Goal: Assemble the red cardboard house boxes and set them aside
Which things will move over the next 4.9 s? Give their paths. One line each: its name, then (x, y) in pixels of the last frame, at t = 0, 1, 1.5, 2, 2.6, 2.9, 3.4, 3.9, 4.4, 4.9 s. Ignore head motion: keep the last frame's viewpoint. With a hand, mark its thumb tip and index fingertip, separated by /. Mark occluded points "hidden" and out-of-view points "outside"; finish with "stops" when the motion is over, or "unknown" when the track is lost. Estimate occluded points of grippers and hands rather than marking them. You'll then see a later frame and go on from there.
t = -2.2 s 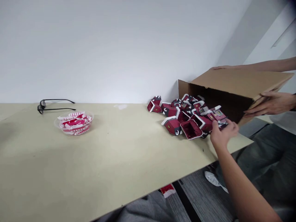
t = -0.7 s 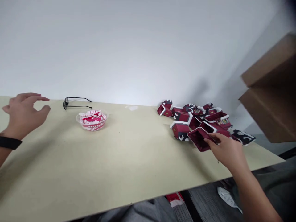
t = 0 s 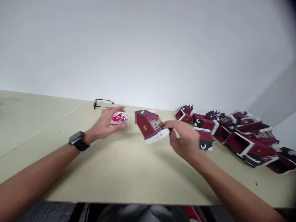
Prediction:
red cardboard house box: (150, 126) (145, 141) (150, 138) (151, 136) (154, 132) (156, 129) (155, 128) (149, 135) stops
red and white striped awning piece: hidden hidden hidden hidden hidden hidden (115, 117) (136, 133) (137, 135) (138, 133)
left hand: (126, 125)/(125, 109) (133, 141)/(142, 130) (121, 122)/(119, 117) (115, 124)/(116, 124) (113, 122)/(114, 123) (114, 120)/(113, 123) (117, 115)/(116, 115) (137, 136)/(138, 134) (140, 138)/(139, 138) (139, 137)/(138, 134)
right hand: (173, 129)/(163, 130) (161, 138)/(155, 130) (152, 141)/(156, 132) (153, 138)/(156, 132) (155, 135)/(159, 129) (158, 133)/(162, 127) (158, 132)/(162, 126) (151, 136)/(157, 135) (148, 141)/(153, 133) (149, 140)/(153, 131)

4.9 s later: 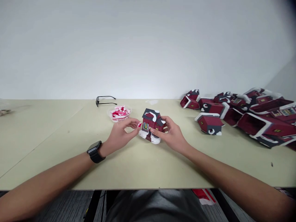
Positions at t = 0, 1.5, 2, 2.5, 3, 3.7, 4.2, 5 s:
red cardboard house box: (152, 126) (147, 136) (145, 138) (146, 139) (145, 139) (145, 139) (145, 138) (90, 91)
red and white striped awning piece: (139, 125) (146, 131) (143, 135) (144, 139) (143, 140) (143, 139) (142, 140) (91, 92)
left hand: (141, 128)/(140, 125) (139, 134)/(146, 135) (145, 139)/(144, 127) (146, 146)/(145, 128) (147, 147)/(145, 130) (145, 144)/(144, 128) (146, 144)/(145, 129) (95, 94)/(82, 87)
right hand: (150, 130)/(155, 121) (147, 138)/(145, 131) (147, 139)/(146, 130) (146, 142)/(148, 131) (146, 143)/(146, 133) (145, 142)/(146, 127) (145, 142)/(147, 128) (156, 124)/(156, 116)

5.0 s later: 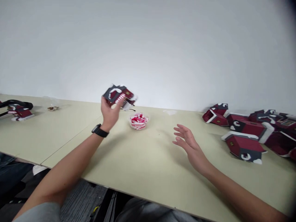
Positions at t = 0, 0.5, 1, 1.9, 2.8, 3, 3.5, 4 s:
red cardboard house box: (120, 97) (99, 109) (102, 111) hidden (99, 111) (99, 111) (99, 111) (91, 109)
red and white striped awning piece: (120, 99) hidden hidden hidden (102, 111) (102, 111) (102, 111) (90, 110)
left hand: (123, 101)/(113, 93) (103, 108)/(94, 107) (106, 109)/(98, 109) unknown
right hand: (176, 135)/(176, 126) (176, 134)/(176, 127) (176, 134)/(175, 128) (177, 134)/(175, 129) (175, 135)/(173, 130) stops

